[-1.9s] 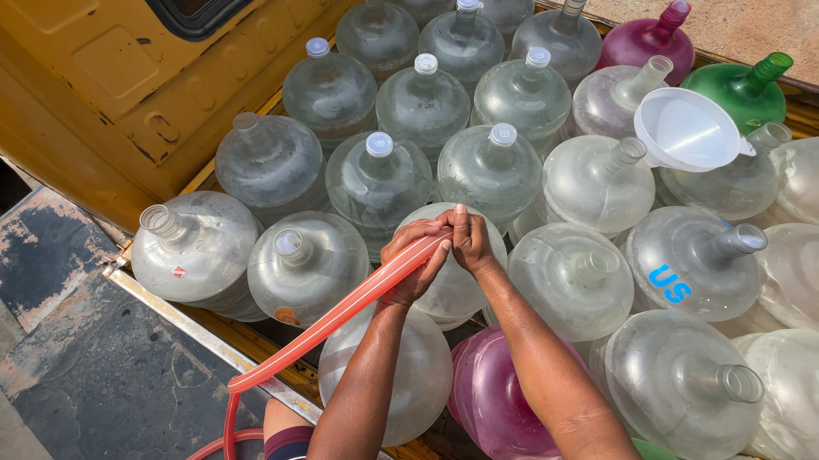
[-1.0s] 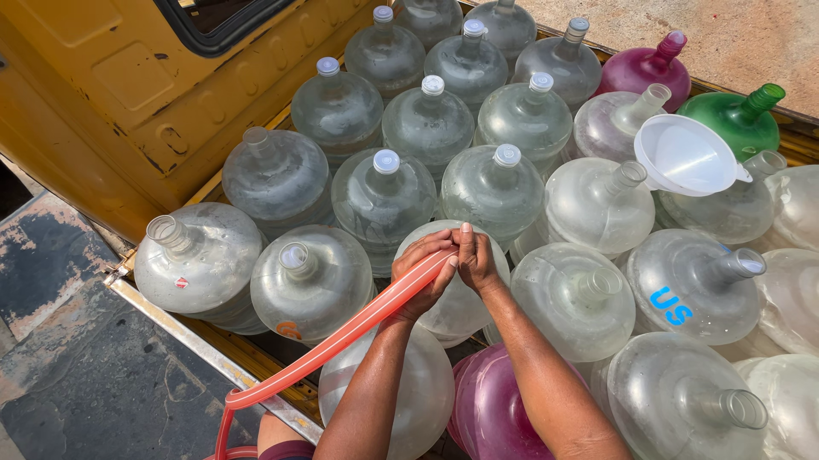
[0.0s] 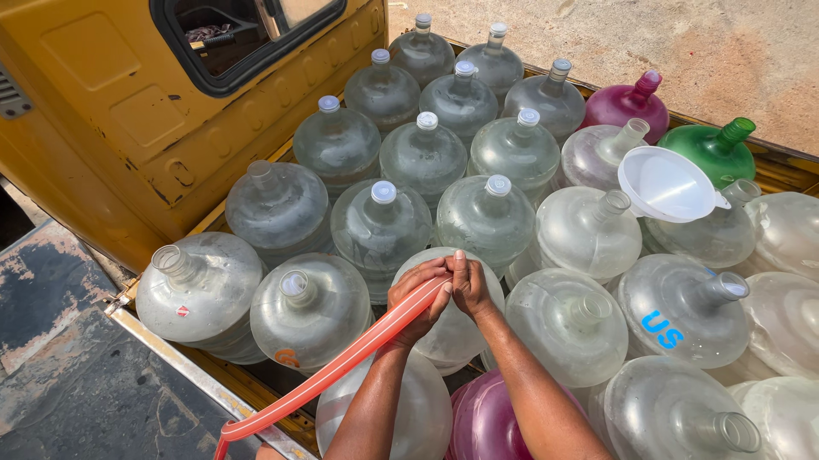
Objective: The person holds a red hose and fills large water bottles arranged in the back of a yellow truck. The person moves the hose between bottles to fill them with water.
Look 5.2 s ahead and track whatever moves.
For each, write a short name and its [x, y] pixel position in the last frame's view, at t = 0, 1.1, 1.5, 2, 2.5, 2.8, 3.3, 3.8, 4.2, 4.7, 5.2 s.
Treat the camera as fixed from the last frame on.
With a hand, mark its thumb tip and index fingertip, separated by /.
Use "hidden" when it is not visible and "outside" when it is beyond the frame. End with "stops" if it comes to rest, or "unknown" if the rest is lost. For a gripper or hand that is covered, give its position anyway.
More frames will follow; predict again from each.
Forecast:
red hose: [343, 363] [348, 361] [352, 359] [358, 355] [366, 348] [358, 357] [344, 361] [337, 366] [341, 364] stops

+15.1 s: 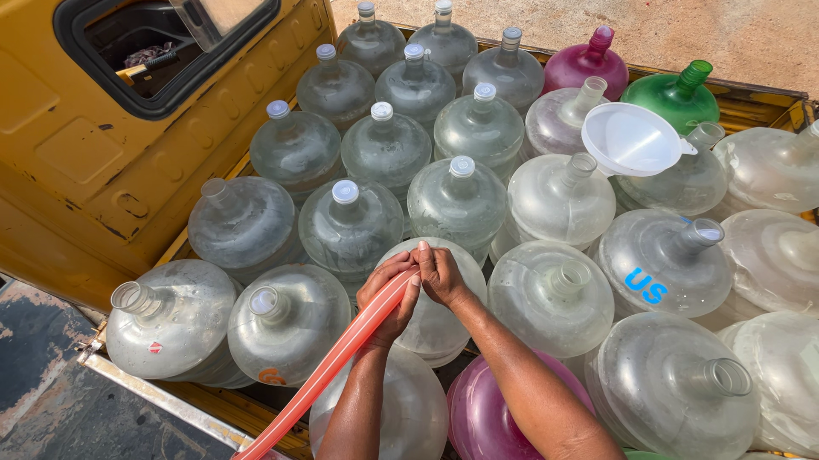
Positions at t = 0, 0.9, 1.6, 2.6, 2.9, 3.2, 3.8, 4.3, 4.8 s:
red hose: [333, 362] [327, 368] [319, 386] [326, 380] [336, 370] [339, 363] [337, 362] [332, 367] [333, 367]
left hand: [418, 276]/[411, 264] [416, 278]/[410, 265] [412, 281]/[404, 270] [418, 281]/[408, 270] [427, 264]/[417, 252] [432, 256]/[420, 243] [419, 255]/[419, 242] [420, 257]/[420, 248] [419, 259]/[420, 250]
right hand: [423, 242]/[416, 271] [493, 375]/[392, 431] outside [428, 253]/[409, 262] [434, 234]/[413, 252] [438, 228]/[414, 246] [436, 233]/[414, 257] stops

